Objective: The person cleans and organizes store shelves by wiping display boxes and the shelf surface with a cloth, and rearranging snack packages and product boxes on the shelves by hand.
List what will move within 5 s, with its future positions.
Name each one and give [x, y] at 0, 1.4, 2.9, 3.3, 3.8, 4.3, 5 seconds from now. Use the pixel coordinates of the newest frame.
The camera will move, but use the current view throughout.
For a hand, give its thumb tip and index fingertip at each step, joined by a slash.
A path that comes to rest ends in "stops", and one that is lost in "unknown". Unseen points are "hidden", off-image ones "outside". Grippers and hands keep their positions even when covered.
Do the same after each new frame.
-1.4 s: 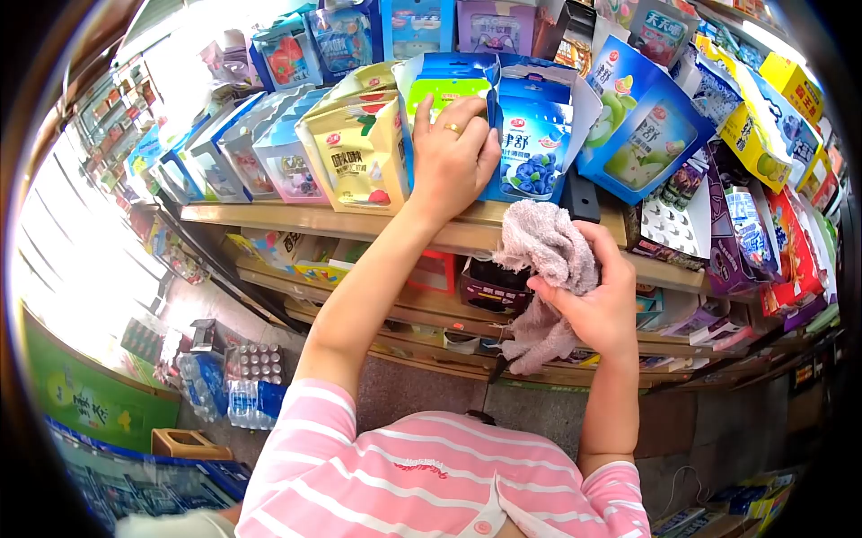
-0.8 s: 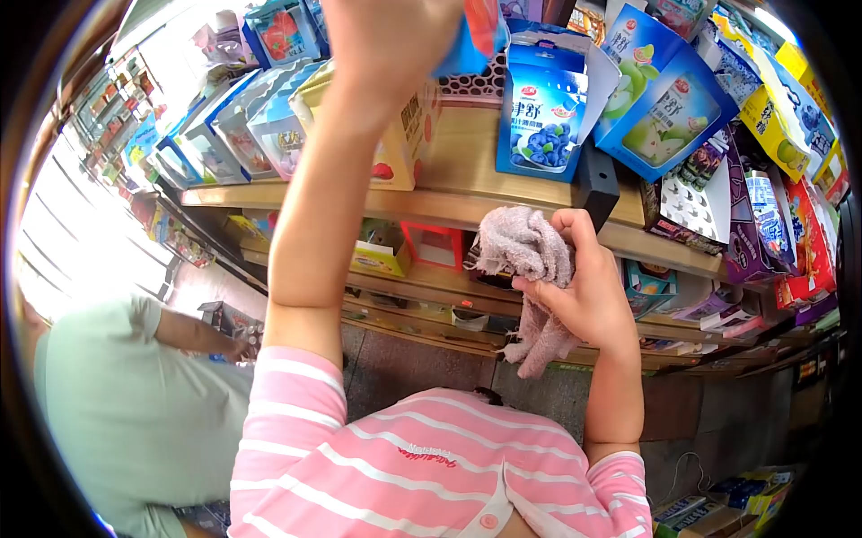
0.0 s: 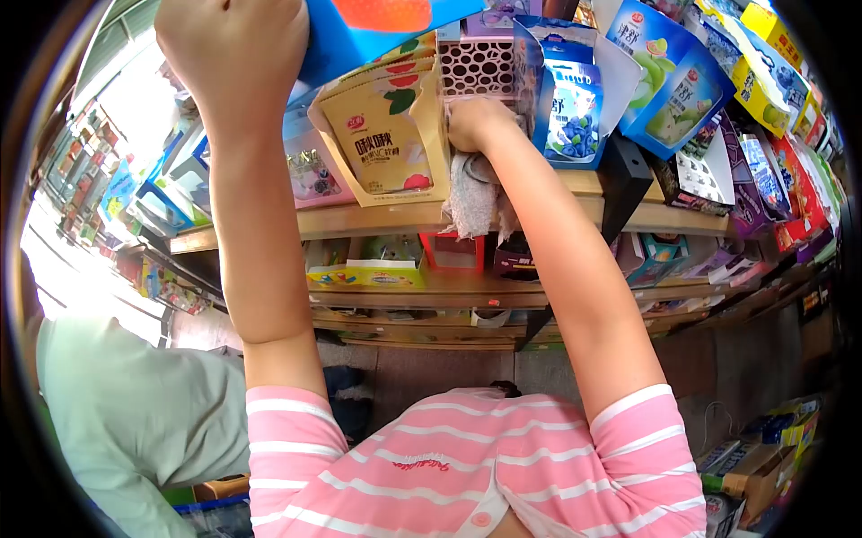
pink cleaning cloth: [475, 188] [632, 286] [664, 271] [562, 103] [569, 88] [579, 101] [585, 15]
blue display box of green sour candy pouches: [377, 27] [565, 32] [491, 105] stops
left hand: outside [627, 105]/[626, 94] [585, 199]/[587, 168] [594, 196]/[581, 168] [591, 189]/[581, 167] stops
right hand: [457, 129]/[455, 125] [641, 278]/[631, 249] [683, 250]/[686, 220] [596, 135]/[579, 80] [557, 57]/[550, 49] [579, 136]/[564, 120] outside

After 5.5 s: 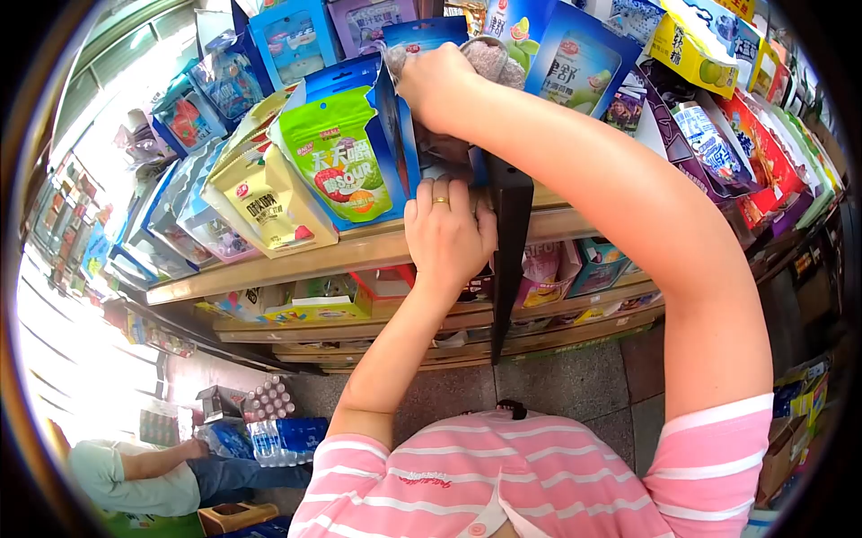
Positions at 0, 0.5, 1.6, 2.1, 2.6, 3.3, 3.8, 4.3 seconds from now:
pink cleaning cloth: [465, 87] [451, 34] [471, 89] [451, 154] [412, 54] [474, 57] [549, 71] [493, 292]
blue blueberry mint packets: [441, 133] [441, 133] [436, 143] [439, 150] [442, 156] hidden hidden [439, 135]
left hand: [478, 205]/[464, 189] [471, 200]/[465, 170] [415, 158]/[415, 153] [412, 161]/[412, 157] [415, 157]/[415, 155] [460, 144]/[449, 124] [453, 80]/[430, 68] [398, 57]/[392, 45]
right hand: [425, 106]/[422, 99] outside [505, 24]/outside [435, 183]/[438, 148] [427, 49]/[410, 27] outside [618, 53]/outside [532, 273]/[498, 238]

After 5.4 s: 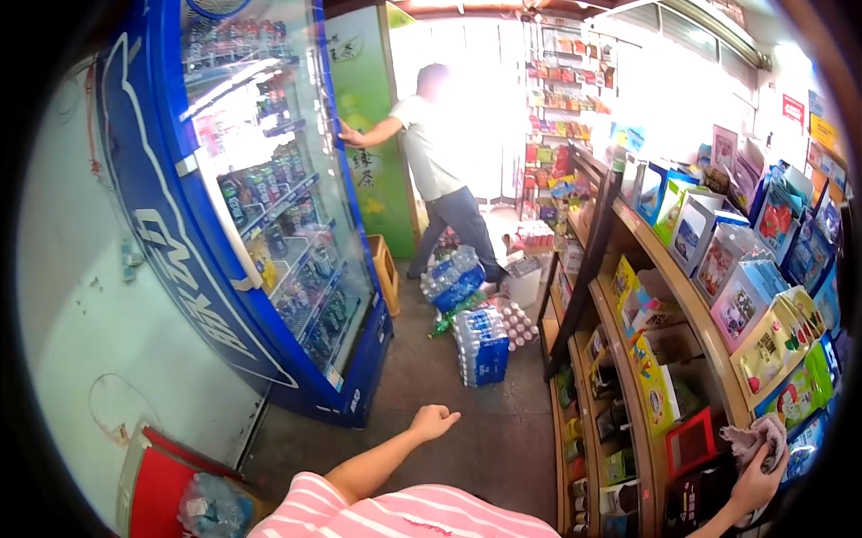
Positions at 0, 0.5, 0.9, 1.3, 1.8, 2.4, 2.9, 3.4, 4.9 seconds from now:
left hand: [459, 414]/[445, 422] [385, 469]/[379, 466] [382, 465]/[380, 463] [384, 455]/[382, 454] [377, 349]/[356, 327] [408, 324]/[384, 302] [421, 430]/[419, 426] [458, 426]/[455, 423] [319, 213]/[287, 192]
right hand: [771, 442]/[785, 441] [769, 450]/[786, 446] [764, 433]/[778, 447] [763, 435]/[777, 447] [773, 447]/[786, 451] [771, 452]/[785, 449] [765, 462]/[783, 457] [762, 462]/[780, 458] [758, 444]/[768, 416]

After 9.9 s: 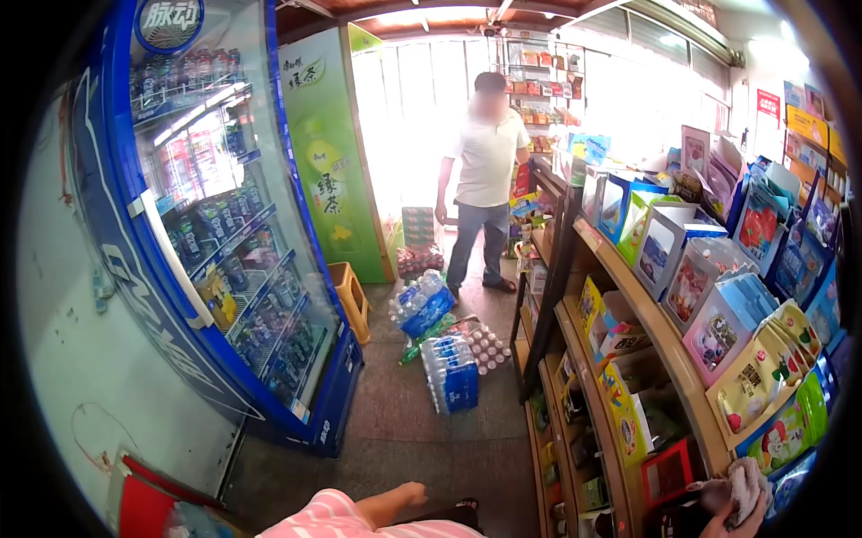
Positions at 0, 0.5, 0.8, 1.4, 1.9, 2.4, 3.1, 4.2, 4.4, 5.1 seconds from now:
pink cleaning cloth: [741, 490] [741, 488] [738, 490] [738, 492] [740, 490] [739, 497] [566, 264] hidden hidden hidden
left hand: [425, 500]/[420, 498] [425, 498]/[421, 495] [426, 497]/[421, 495] [447, 497]/[443, 494] [487, 414]/[491, 419] [580, 458]/[589, 455] [424, 286]/[432, 283] [693, 524]/[704, 517] unknown
right hand: [748, 480]/[767, 480] [747, 478]/[765, 478] [744, 498]/[767, 491] [743, 490]/[766, 488] [740, 489]/[764, 486] [738, 503]/[760, 498] [567, 292]/[587, 263] unknown

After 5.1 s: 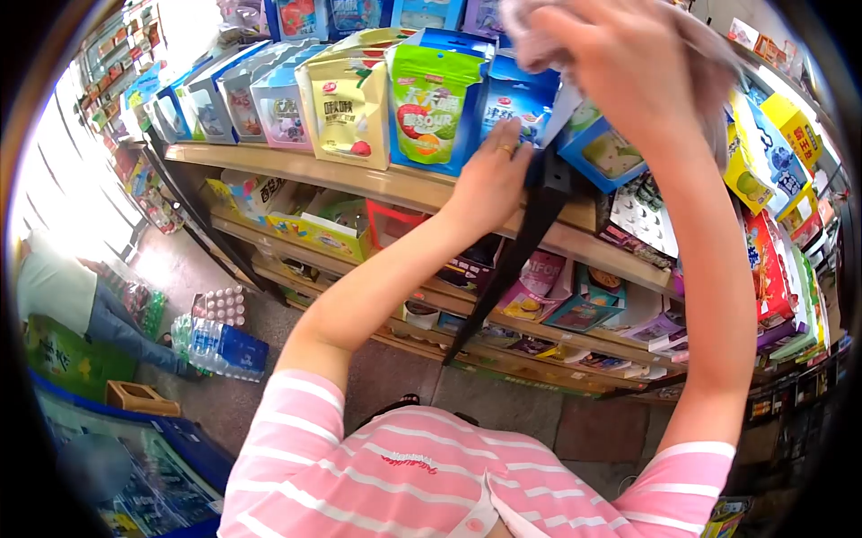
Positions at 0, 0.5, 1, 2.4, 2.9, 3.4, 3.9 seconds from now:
pink cleaning cloth: [606, 47] [560, 62] [563, 82] [499, 76] [508, 74] [512, 140] [528, 85]
left hand: [519, 166]/[525, 145] [510, 179]/[523, 163] [519, 178]/[525, 161] [519, 176]/[519, 162] [512, 182]/[513, 170] stops
right hand: [565, 51]/[546, 26] [524, 86]/[526, 82] [526, 111]/[528, 111] [499, 112]/[481, 90] [494, 116]/[479, 96] [515, 155]/[498, 134] [499, 123]/[488, 108]

